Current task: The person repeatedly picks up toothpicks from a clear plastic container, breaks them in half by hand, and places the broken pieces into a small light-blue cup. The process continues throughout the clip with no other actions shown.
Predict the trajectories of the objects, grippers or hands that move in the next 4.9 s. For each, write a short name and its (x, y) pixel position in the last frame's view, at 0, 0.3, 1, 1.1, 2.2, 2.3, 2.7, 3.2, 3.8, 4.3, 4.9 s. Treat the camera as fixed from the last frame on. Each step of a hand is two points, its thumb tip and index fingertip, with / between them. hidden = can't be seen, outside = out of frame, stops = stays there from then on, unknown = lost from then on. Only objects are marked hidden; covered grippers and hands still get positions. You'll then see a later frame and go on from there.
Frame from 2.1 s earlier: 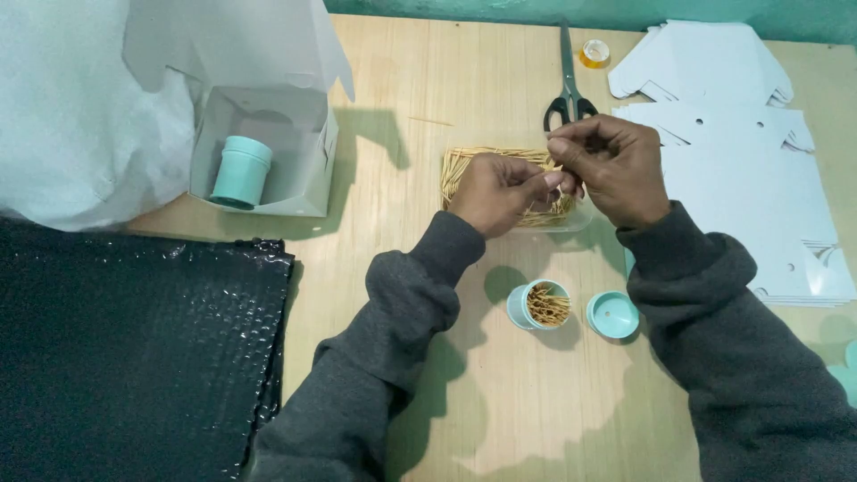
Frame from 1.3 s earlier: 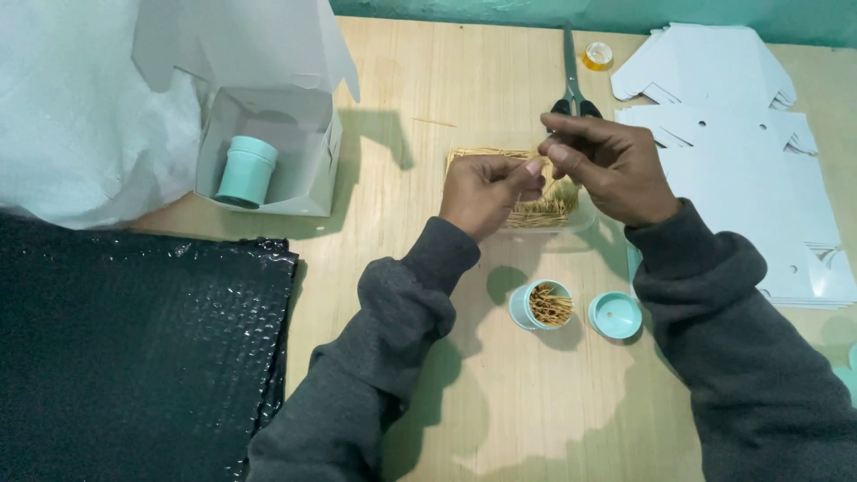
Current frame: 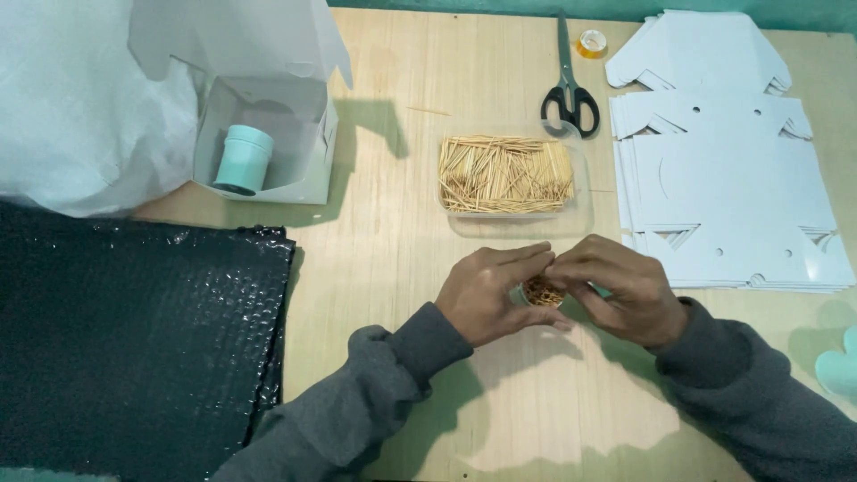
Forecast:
small bunch of toothpicks: hidden hidden hidden hidden (544, 169) (543, 167) (535, 169) (539, 172) (541, 173) (535, 177) (556, 225)
left hand: (569, 321)/(555, 255) (568, 327)/(556, 265) (559, 269)/(519, 221) (556, 255)/(522, 213) (548, 177)/(542, 174) (546, 174)/(541, 172) (541, 171)/(537, 170) (547, 175)/(539, 175) (548, 182)/(542, 182) (550, 176)/(542, 183) (570, 231)/(559, 238)
right hand: (556, 276)/(545, 275) (563, 296)/(553, 287) (540, 172)/(550, 190) (540, 169)/(554, 185) (548, 151)/(547, 154) (553, 151)/(550, 144) (542, 188)/(547, 109) (539, 164)/(533, 153) (543, 157)/(542, 166) (531, 214)/(527, 131) (563, 215)/(557, 203)

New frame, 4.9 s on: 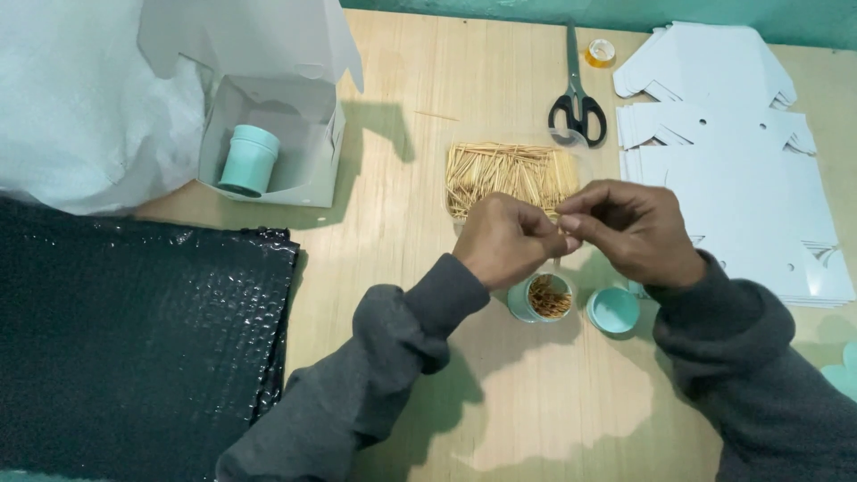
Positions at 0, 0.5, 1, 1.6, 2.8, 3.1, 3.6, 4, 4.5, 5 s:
small bunch of toothpicks: (558, 230) (545, 290) hidden hidden hidden hidden hidden hidden hidden hidden
small bunch of toothpicks: hidden hidden hidden (552, 181) (545, 184) (545, 184) (543, 180) (534, 185) (541, 210) (561, 270)
left hand: (572, 237)/(562, 243) (565, 323)/(559, 266) (567, 252)/(538, 212) (534, 188)/(535, 175) (551, 195)/(543, 191) (550, 195)/(542, 194) (553, 188)/(548, 187) (548, 178)/(547, 182) (555, 218)/(547, 213) (578, 286)/(568, 254)
right hand: (565, 220)/(560, 208) (558, 303)/(546, 293) (544, 193)/(552, 189) (559, 179)/(563, 188) (542, 171)/(545, 174) (548, 167)/(552, 177) (557, 153)/(552, 169) (535, 212)/(552, 120) (549, 192)/(535, 170) (567, 265)/(562, 260)

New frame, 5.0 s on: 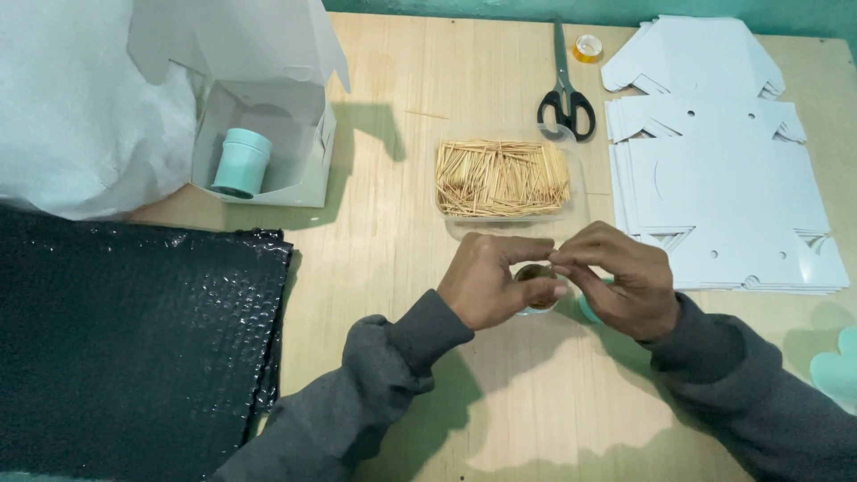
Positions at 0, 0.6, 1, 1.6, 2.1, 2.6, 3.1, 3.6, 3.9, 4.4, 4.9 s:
small bunch of toothpicks: hidden hidden hidden (551, 163) (530, 184) (532, 178) (534, 189) (538, 180) (553, 211) (545, 274) hidden
left hand: (567, 285)/(557, 253) (562, 363)/(543, 256) (546, 275)/(504, 218) (550, 182)/(549, 183) (544, 189)/(540, 188) (536, 182)/(533, 186) (546, 195)/(544, 194) (547, 187)/(548, 193) (560, 219)/(560, 218) (566, 300)/(553, 250) (548, 228)/(530, 206)
right hand: (556, 264)/(551, 260) (568, 299)/(560, 283) (513, 177)/(525, 184) (545, 147)/(547, 155) (527, 175)/(527, 171) (541, 153)/(545, 160) (530, 175)/(529, 143) (531, 212)/(532, 130) (553, 197)/(551, 164) (555, 277)/(549, 273) (541, 184)/(546, 182)

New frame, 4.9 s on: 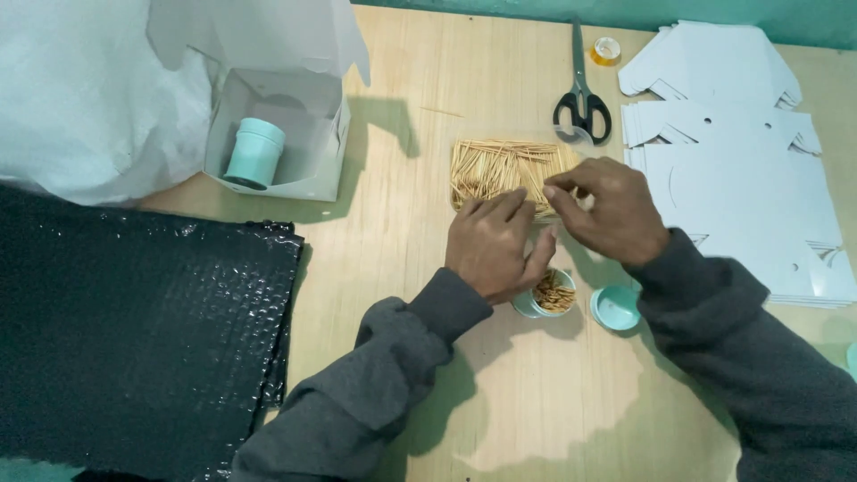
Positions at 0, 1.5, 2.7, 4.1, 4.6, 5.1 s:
small bunch of toothpicks: hidden (543, 175) (540, 197) hidden hidden hidden
left hand: (553, 231)/(535, 208) (543, 182)/(545, 179) (553, 192)/(546, 198) (576, 324)/(552, 228) (557, 255)/(513, 208) (549, 181)/(550, 169)
right hand: (547, 186)/(552, 184) (552, 152)/(555, 144) (541, 172)/(537, 162) (571, 253)/(572, 232) (528, 161)/(533, 170) (544, 152)/(545, 146)

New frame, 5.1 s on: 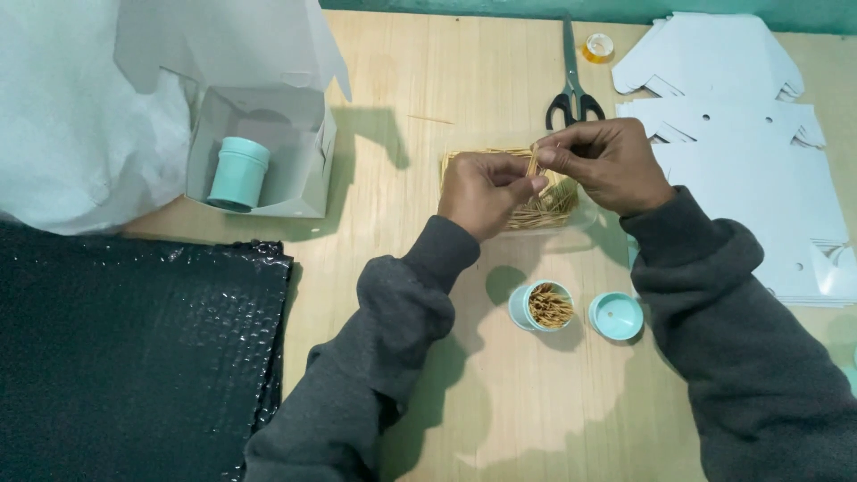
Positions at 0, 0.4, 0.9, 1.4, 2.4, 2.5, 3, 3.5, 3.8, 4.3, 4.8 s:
small bunch of toothpicks: (533, 165) (533, 178) (532, 178) (533, 195) hidden hidden hidden hidden hidden hidden hidden
small bunch of toothpicks: hidden hidden hidden hidden hidden hidden (537, 163) (549, 165) (544, 175) (506, 163) (517, 157)
left hand: (541, 181)/(541, 169) (539, 187)/(535, 184) (534, 186)/(531, 187) (545, 194)/(542, 199) (589, 366)/(553, 249) (579, 314)/(535, 215) (551, 230)/(520, 188) (559, 184)/(556, 180) (554, 180)/(548, 184) (501, 159)/(507, 165) (516, 165)/(519, 166)
right hand: (534, 152)/(535, 145) (529, 160)/(530, 158) (542, 152)/(541, 158) (531, 171)/(529, 161) (574, 254)/(572, 248) (552, 195)/(552, 197) (534, 154)/(538, 159) (544, 151)/(551, 119) (541, 167)/(537, 144) (519, 170)/(524, 162) (525, 157)/(529, 154)

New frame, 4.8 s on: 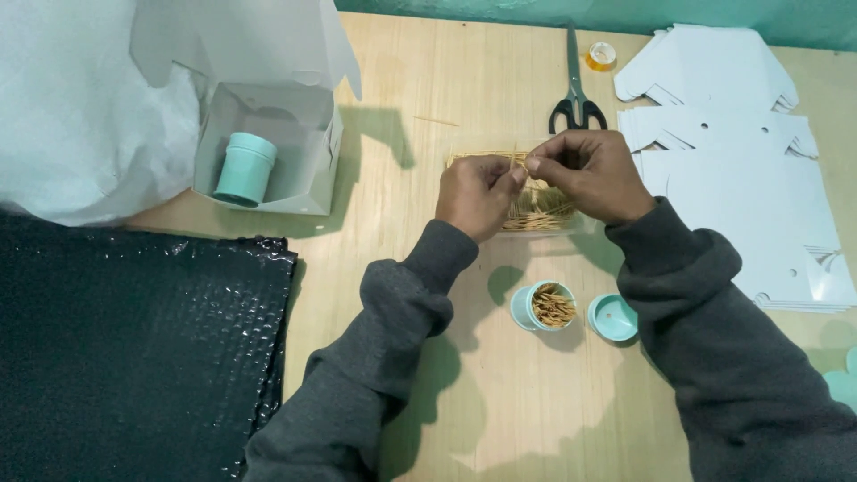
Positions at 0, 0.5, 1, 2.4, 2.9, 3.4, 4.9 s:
small bunch of toothpicks: (516, 165) (538, 201) (560, 267) hidden hidden hidden hidden
small bunch of toothpicks: hidden hidden hidden (549, 165) (546, 191) (547, 211) (549, 224)
left hand: (515, 172)/(517, 173) (554, 199)/(548, 201) (567, 265)/(572, 259) (555, 195)/(526, 151) (556, 206)/(550, 197) (562, 214)/(554, 214) (559, 229)/(560, 232)
right hand: (524, 165)/(527, 162) (535, 168)/(534, 157) (559, 254)/(560, 252) (541, 161)/(543, 161) (542, 170)/(544, 146) (542, 184)/(543, 166) (552, 208)/(546, 181)

